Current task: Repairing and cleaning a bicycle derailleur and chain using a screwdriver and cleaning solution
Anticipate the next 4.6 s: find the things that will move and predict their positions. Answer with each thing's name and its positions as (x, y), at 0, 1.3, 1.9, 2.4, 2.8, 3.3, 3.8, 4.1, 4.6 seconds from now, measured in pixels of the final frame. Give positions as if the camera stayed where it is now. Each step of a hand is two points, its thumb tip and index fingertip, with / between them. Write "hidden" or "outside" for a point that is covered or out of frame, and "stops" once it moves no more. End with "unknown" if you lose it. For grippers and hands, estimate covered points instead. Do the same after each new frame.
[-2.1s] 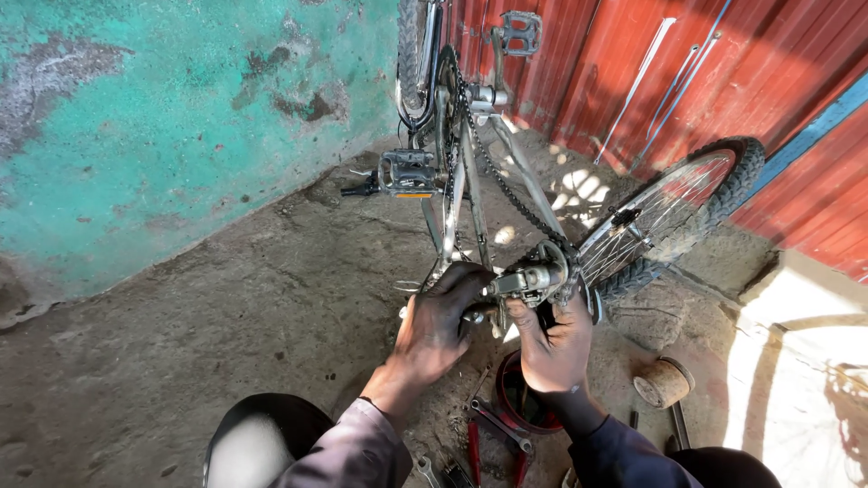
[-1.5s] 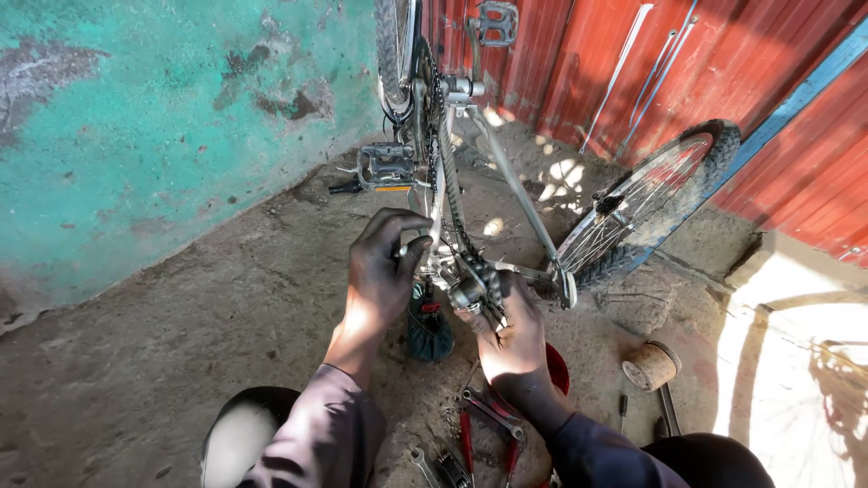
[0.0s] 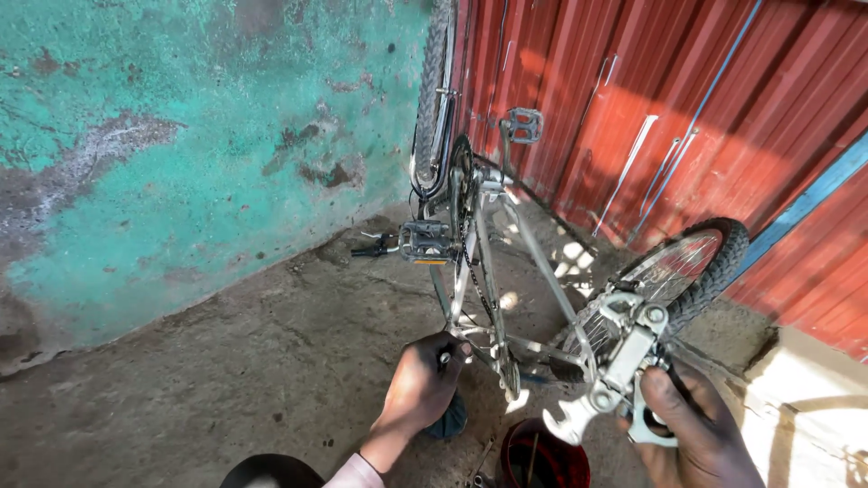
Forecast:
silver rear derailleur: (624, 363) (515, 466) (496, 472) (498, 473) (502, 468) (507, 472) (522, 461) (529, 456) (558, 445)
bicycle chain: (477, 285) (495, 338) (492, 329) (495, 323) (496, 323) (499, 320) (497, 315) (504, 311) (516, 313)
left hand: (467, 344)/(470, 352) (502, 422)/(502, 442) (490, 433)/(505, 446) (502, 449)/(516, 455) (500, 444)/(512, 451) (495, 441)/(509, 435) (503, 439)/(500, 447) (504, 483)/(500, 430) (512, 434)/(495, 442)
right hand: (646, 376)/(628, 362) (553, 478)/(548, 460) outside/(528, 435) outside/(527, 428) outside/(527, 424) outside/(532, 430) (544, 455)/(528, 435) (525, 471)/(545, 453) (562, 450)/(569, 456)

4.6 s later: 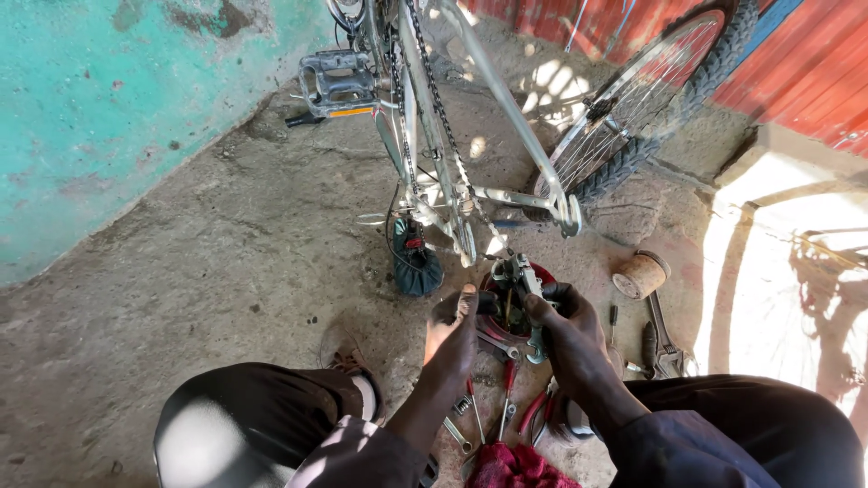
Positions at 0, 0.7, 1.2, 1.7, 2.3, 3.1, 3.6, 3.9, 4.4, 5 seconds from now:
silver rear derailleur: (525, 291) (495, 295) (488, 301) (445, 301) (470, 315) (471, 307) (491, 301) (506, 303) (509, 309) (516, 306)
bicycle chain: (456, 156) (428, 153) stops
left hand: (475, 290)/(462, 297) (490, 289)/(489, 287) (466, 279)/(476, 300) (411, 298)/(437, 296) (446, 292)/(475, 282) (429, 287)/(465, 290) (462, 289)/(463, 286) (502, 321)/(495, 298) (504, 301)/(512, 294) (492, 293)/(495, 287)
right hand: (529, 297)/(537, 299) (516, 311)/(520, 298) (485, 361)/(479, 359) (515, 389)/(509, 393) (519, 382)/(513, 381) (468, 389)/(483, 284) (495, 327)/(492, 289) (506, 313)/(500, 294) (524, 303)/(504, 292) (532, 300)/(513, 290)

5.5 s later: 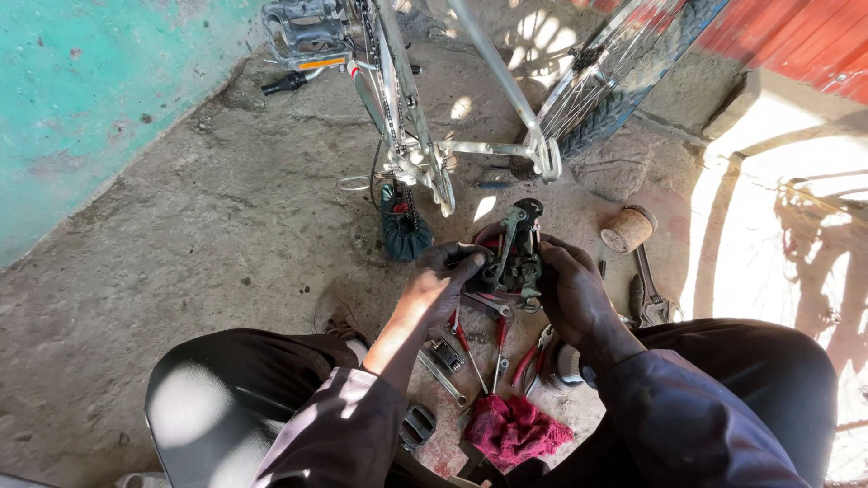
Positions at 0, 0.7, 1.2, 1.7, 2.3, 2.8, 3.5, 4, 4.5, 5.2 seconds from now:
silver rear derailleur: (515, 253) (534, 250) (518, 251) (476, 258) (463, 254) (476, 254) (488, 267) (479, 265) (466, 251) (468, 256)
left hand: (481, 258)/(476, 257) (487, 251)/(490, 241) (481, 250)/(482, 244) (460, 240)/(460, 237) (440, 229)/(473, 231) (443, 245)/(440, 223) (468, 261)/(467, 242) (445, 255)/(451, 232) (438, 258)/(419, 224) (481, 269)/(465, 234)
right hand: (535, 246)/(521, 240) (539, 235)/(523, 230) (533, 238)/(518, 226) (495, 271)/(485, 238) (473, 316)/(483, 302) (545, 254)/(540, 263) (555, 238)/(542, 249) (541, 253)/(539, 244) (541, 261)/(541, 263) (531, 292)/(530, 278)

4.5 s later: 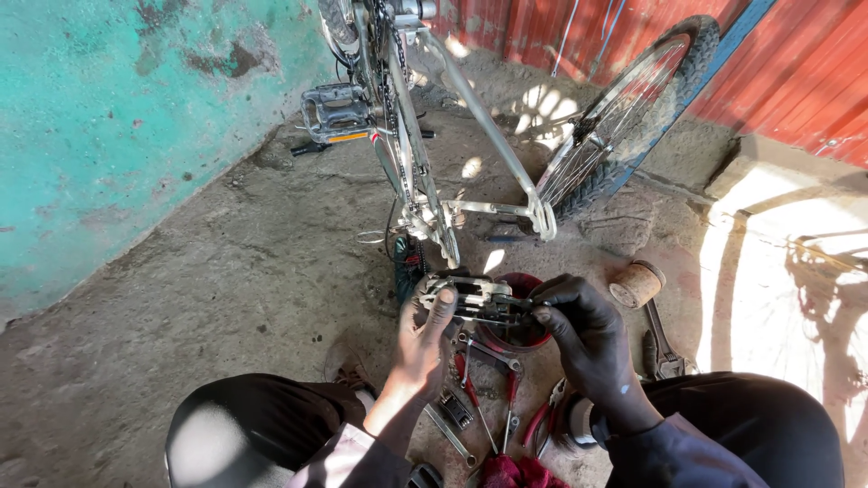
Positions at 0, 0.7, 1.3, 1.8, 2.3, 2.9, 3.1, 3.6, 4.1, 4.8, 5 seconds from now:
silver rear derailleur: (472, 300) (471, 302) (478, 298) (469, 320) (432, 317) (402, 324) (397, 348) (378, 359) (372, 353) (340, 355) (363, 334)
red plastic bowl: (515, 313) (515, 313) (515, 313) (515, 313) (518, 307) (437, 336) (404, 354) (386, 346) (397, 358) stops
left hand: (445, 306)/(429, 274) (483, 314)/(469, 282) (487, 325)/(466, 281) (468, 331)/(460, 342) (429, 296)/(411, 315) (398, 294)/(387, 311) (397, 320)/(369, 344) (373, 335)/(369, 341) (380, 323)/(369, 334) (339, 348)/(322, 362) (345, 343)/(341, 331)
right hand: (540, 309)/(540, 311) (530, 337)/(529, 324) (545, 300)/(549, 299) (566, 290)/(568, 303) (526, 338)/(531, 352) (449, 366)/(453, 374) (420, 375)/(424, 377) (417, 362)/(427, 376) (394, 337)/(409, 322) (374, 378)/(377, 349) (393, 351)/(400, 362)

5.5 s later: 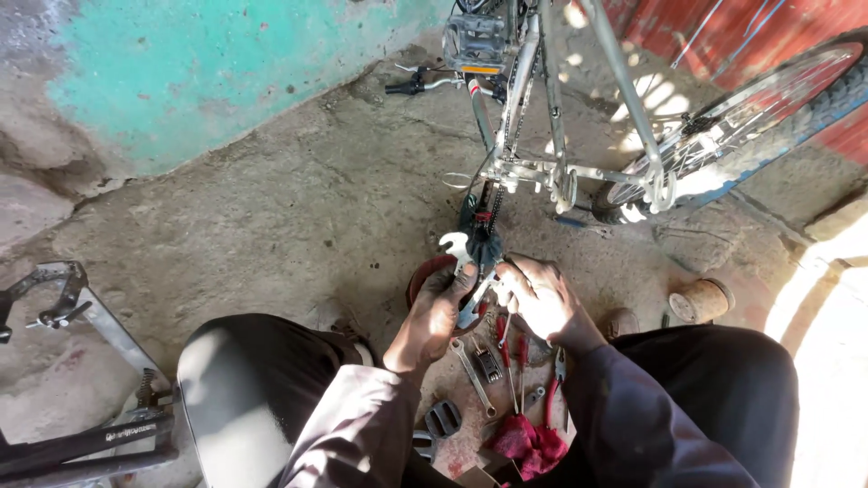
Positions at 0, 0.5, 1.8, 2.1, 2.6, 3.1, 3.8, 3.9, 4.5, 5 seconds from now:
silver rear derailleur: (472, 271) (429, 272) (387, 226) (379, 235) (411, 240) (420, 243) (410, 244) (412, 237) (445, 248) (451, 240)
small yellow-handled brush: hidden hidden hidden (447, 290) (466, 259) (477, 245) hidden hidden hidden hidden
left hand: (476, 254)/(482, 274) (410, 245)/(433, 258) (361, 192)/(382, 216) (358, 216)/(382, 226) (407, 251)/(402, 238) (411, 226)/(426, 243) (392, 227)/(414, 249) (404, 208)/(424, 231) (424, 226)/(431, 249) (427, 241)/(435, 256)
right hand: (503, 261)/(507, 291) (492, 291)/(477, 308) (438, 283)/(428, 288) (435, 270)/(441, 288) (446, 276)/(449, 265) (453, 276)/(458, 249) (437, 275)/(438, 268) (437, 268)/(446, 247) (475, 249)/(475, 253) (463, 226)/(462, 203)

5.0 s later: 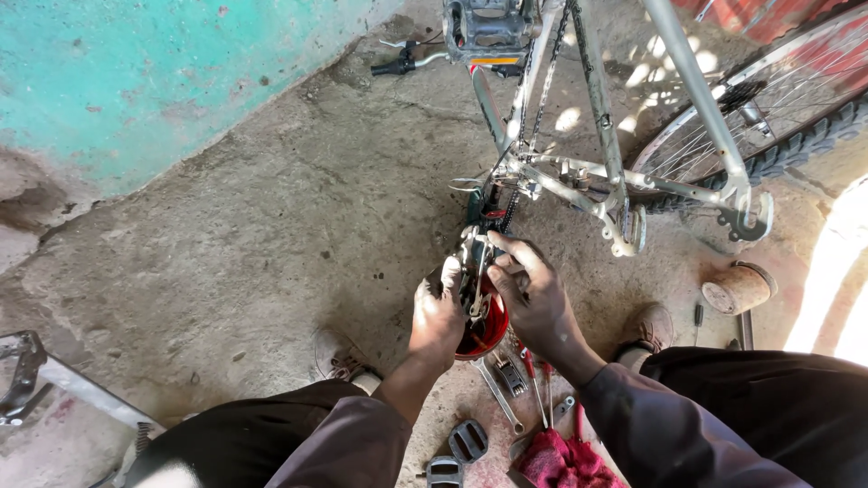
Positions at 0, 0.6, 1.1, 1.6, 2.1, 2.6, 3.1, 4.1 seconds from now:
silver rear derailleur: (473, 275) (451, 276) (413, 248) (427, 243) (474, 242) (489, 247) (475, 261) (462, 266)
left hand: (443, 273)/(452, 284) (443, 272)/(458, 276) (390, 233)/(406, 235) (410, 229)/(410, 223) (445, 245)/(436, 237) (489, 285)/(478, 249) (474, 265)/(474, 249) (465, 256)/(455, 259)
right hand: (491, 271)/(487, 240) (447, 319)/(452, 297) (438, 331)/(438, 300) (483, 286)/(494, 263) (514, 254)/(515, 244) (519, 250)/(517, 244) (504, 263)/(496, 262) (485, 283)/(485, 249)

